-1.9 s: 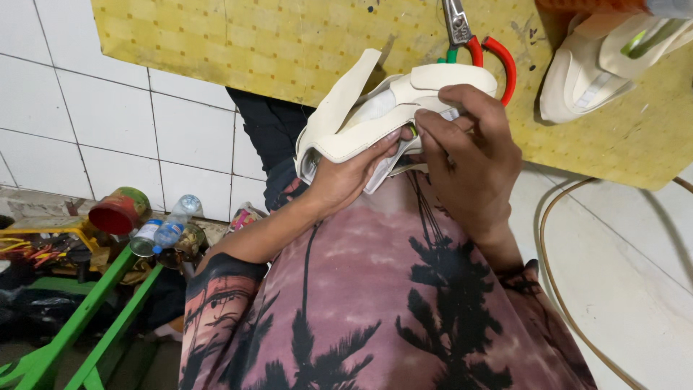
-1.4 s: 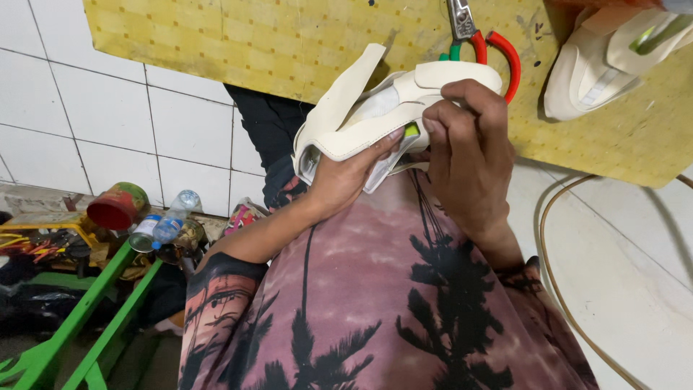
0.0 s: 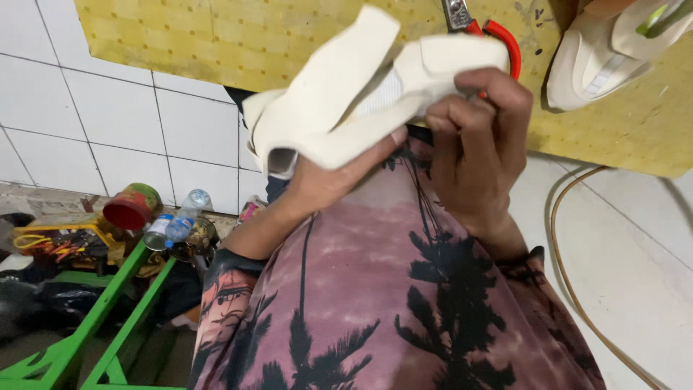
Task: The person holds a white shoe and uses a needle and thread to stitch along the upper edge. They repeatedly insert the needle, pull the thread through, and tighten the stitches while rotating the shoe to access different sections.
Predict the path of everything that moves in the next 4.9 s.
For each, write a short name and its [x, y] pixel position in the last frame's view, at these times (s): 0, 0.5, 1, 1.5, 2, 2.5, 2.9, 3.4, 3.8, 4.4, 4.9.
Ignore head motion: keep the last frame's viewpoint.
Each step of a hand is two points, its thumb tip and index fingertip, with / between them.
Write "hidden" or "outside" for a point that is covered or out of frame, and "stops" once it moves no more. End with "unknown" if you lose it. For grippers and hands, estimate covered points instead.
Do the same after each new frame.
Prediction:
dark-handled stitching needle tool: hidden hidden [463, 120] [444, 87] [444, 83] [446, 82] [444, 79] [440, 72] [437, 72] [434, 70] [422, 66]
left hand: [390, 155]/[384, 118] [374, 93]/[379, 69] [368, 65]/[371, 34] [360, 58]/[362, 31] [361, 56]/[364, 31] [361, 58]/[364, 32] [364, 62]/[366, 39] [376, 84]/[373, 63] [374, 87]/[371, 66] [381, 92]/[384, 53] [371, 94]/[383, 51]
right hand: [451, 113]/[440, 116] [487, 103]/[476, 62] [441, 81]/[424, 48] [426, 54]/[407, 32] [429, 49]/[405, 31] [436, 52]/[405, 32] [431, 46]/[404, 41] [424, 46]/[400, 42] [417, 46]/[397, 40] [408, 50]/[399, 56] [390, 39]/[391, 47]

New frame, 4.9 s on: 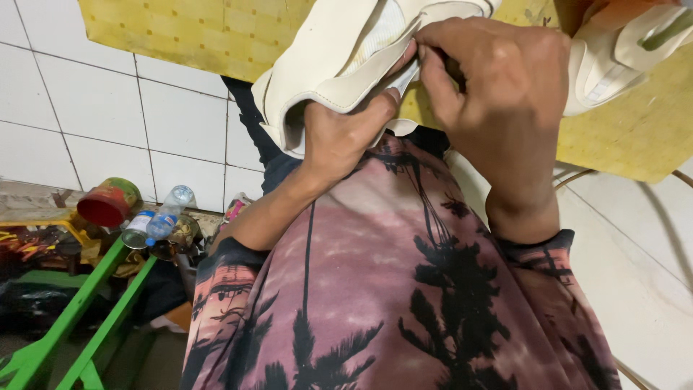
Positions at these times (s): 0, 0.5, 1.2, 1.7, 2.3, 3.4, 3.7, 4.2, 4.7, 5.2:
dark-handled stitching needle tool: [453, 68] [453, 70] [449, 68] [458, 78] [474, 97] hidden hidden hidden hidden hidden
left hand: [391, 95]/[406, 51] [384, 100]/[400, 52] [383, 99]/[398, 62] [392, 87]/[392, 63] [351, 114]/[353, 87] [413, 98]/[419, 94] [405, 93]/[411, 86] [403, 101]/[395, 65] [394, 107]/[387, 80] [378, 107]/[371, 75]
right hand: [423, 40]/[422, 48] [423, 45]/[411, 57] [419, 52]/[414, 61] [428, 57]/[425, 74] [451, 86]/[440, 84] [451, 88]/[452, 94] [448, 82]/[450, 90] [485, 102]/[477, 110] [468, 126]/[458, 117] [426, 148]/[440, 114]

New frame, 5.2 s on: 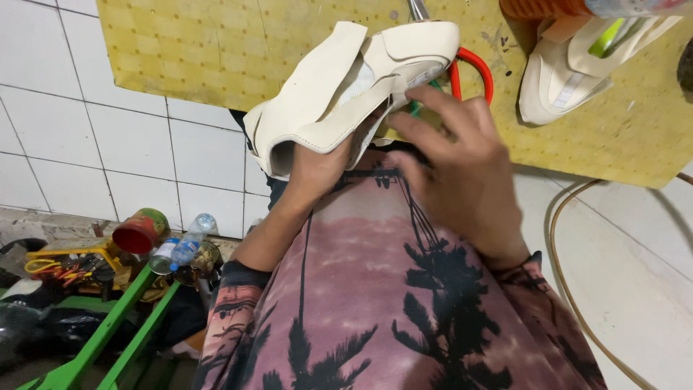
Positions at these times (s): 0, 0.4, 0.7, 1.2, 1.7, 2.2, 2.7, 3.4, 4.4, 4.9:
left hand: [353, 126]/[346, 99] [348, 119]/[351, 97] [341, 120]/[340, 102] [339, 124]/[339, 104] [312, 106]/[320, 75] [349, 114]/[350, 91] [369, 104]/[365, 83] [355, 112]/[351, 95] [360, 96]/[355, 80] [351, 77]/[352, 56]
right hand: [388, 157]/[394, 125] [374, 151]/[379, 110] [371, 147]/[375, 107] [369, 145]/[378, 103] [382, 143]/[415, 88] [416, 79]/[411, 64] [396, 63]/[395, 70] [391, 60]/[394, 78] [389, 57]/[394, 67] [434, 92]/[415, 65]

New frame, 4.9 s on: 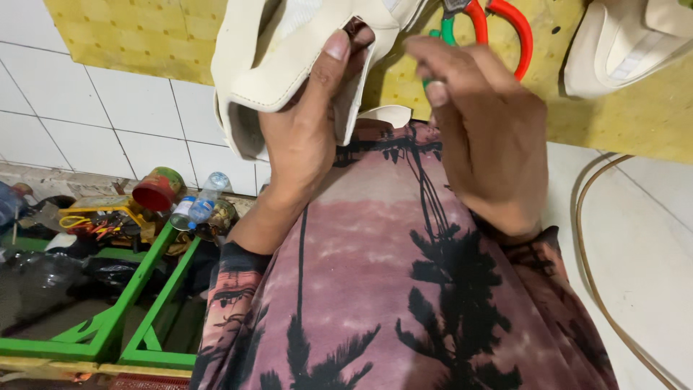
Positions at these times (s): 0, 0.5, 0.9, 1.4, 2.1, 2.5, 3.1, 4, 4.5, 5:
dark-handled stitching needle tool: hidden [426, 84] [422, 82] [422, 80] [424, 79] [418, 77] [414, 77] [394, 73] [405, 83] [417, 88]
left hand: [341, 55]/[343, 24] [348, 52]/[353, 33] [346, 53]/[349, 27] [348, 54]/[351, 29] [356, 65]/[349, 34] [350, 70]/[342, 40] [356, 79]/[350, 45] [358, 94]/[354, 45] [362, 83]/[355, 48] [300, 119]/[296, 83]
right hand: [449, 84]/[427, 38] [407, 50]/[376, 30] [403, 50]/[371, 27] [398, 43]/[373, 25] [407, 40]/[375, 31] [400, 38]/[367, 23] [395, 36]/[367, 37] [368, 49]/[359, 63] [382, 58]/[365, 57] [380, 69]/[372, 62]

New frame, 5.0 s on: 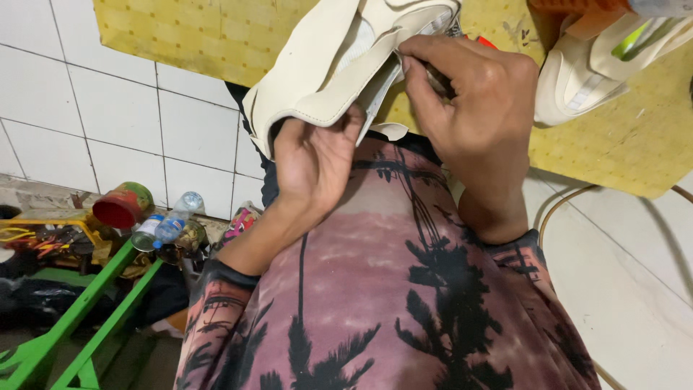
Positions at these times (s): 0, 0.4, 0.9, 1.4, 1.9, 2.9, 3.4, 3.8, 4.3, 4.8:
left hand: [318, 114]/[317, 82] [378, 89]/[378, 68] [384, 92]/[385, 73] [376, 81]/[380, 69] [361, 74]/[377, 59] [353, 78]/[364, 74] [370, 92]/[371, 63] [357, 98]/[354, 63] [313, 78]/[330, 48] [308, 82]/[326, 55]
right hand: [407, 62]/[399, 57] [413, 70]/[411, 75] [413, 65]/[414, 76] [423, 49]/[421, 67] [446, 53]/[436, 59] [380, 120]/[384, 83] [390, 115]/[396, 77] [404, 114]/[398, 75] [478, 86]/[502, 37] [514, 24]/[507, 17]

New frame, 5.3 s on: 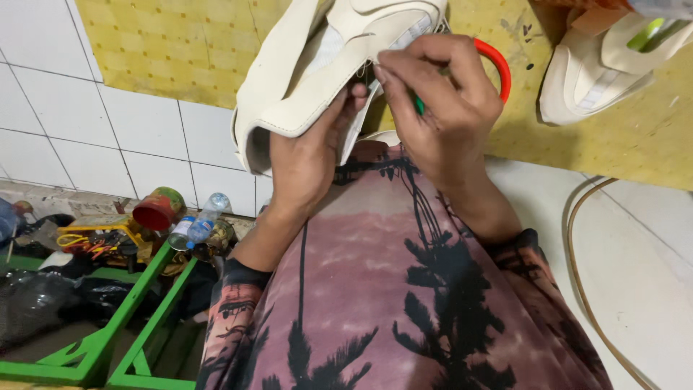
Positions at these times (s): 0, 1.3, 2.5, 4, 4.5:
left hand: [341, 104]/[342, 79] [350, 98]/[344, 79] [350, 106]/[343, 63] [352, 106]/[342, 67] [361, 116]/[357, 78]
right hand: [384, 64]/[386, 55] [391, 55]/[390, 68] [397, 96]/[388, 70] [403, 83]/[385, 63] [406, 84]/[386, 69]

